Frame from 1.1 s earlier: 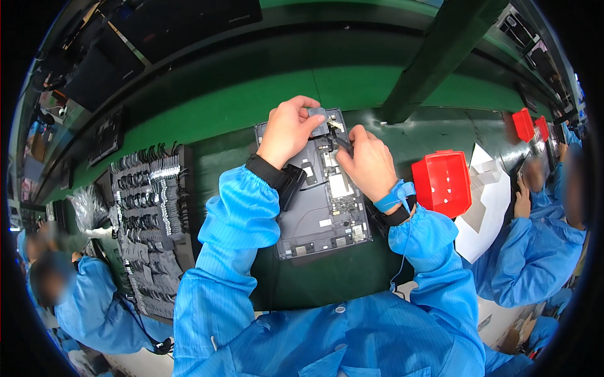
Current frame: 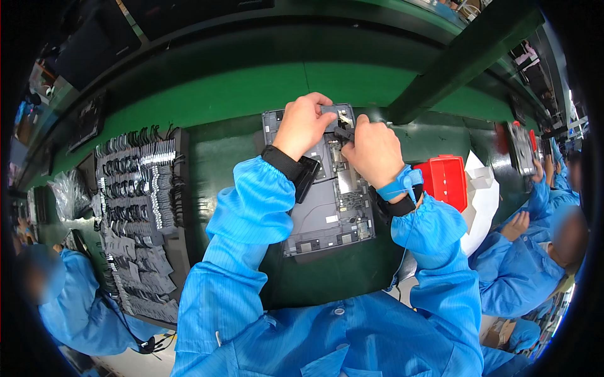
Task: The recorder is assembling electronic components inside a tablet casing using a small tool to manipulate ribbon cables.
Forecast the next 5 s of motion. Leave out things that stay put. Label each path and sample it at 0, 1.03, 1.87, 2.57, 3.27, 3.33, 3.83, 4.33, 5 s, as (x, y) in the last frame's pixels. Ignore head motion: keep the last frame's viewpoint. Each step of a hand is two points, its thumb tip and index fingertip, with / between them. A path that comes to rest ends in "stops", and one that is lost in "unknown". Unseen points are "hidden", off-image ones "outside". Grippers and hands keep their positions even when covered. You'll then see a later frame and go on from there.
dark ribbon cable: (337, 127) hidden hidden (344, 142) (346, 140) stops
left hand: (332, 115)/(326, 103) (337, 129)/(336, 124) (339, 150)/(339, 143) (342, 148)/(342, 142) (341, 149)/(341, 139) (341, 149)/(341, 139) (341, 149)/(342, 139) (341, 150)/(351, 142) (342, 148)/(351, 142)
right hand: (352, 144)/(362, 133) (388, 131)/(380, 140) (372, 136)/(369, 137) (374, 135)/(372, 135) stops

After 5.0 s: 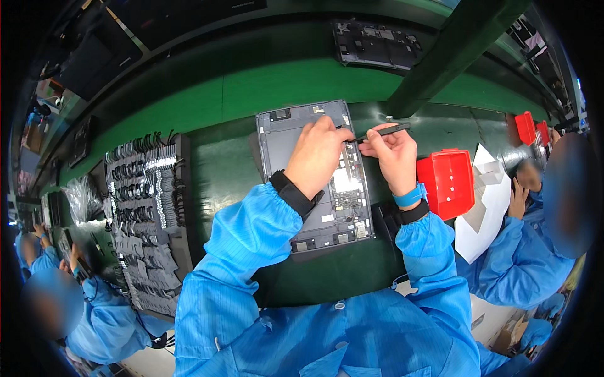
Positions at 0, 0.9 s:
black pry tool: (381, 133) (357, 143)
right hand: (369, 131)/(372, 130) (366, 146)/(362, 141)

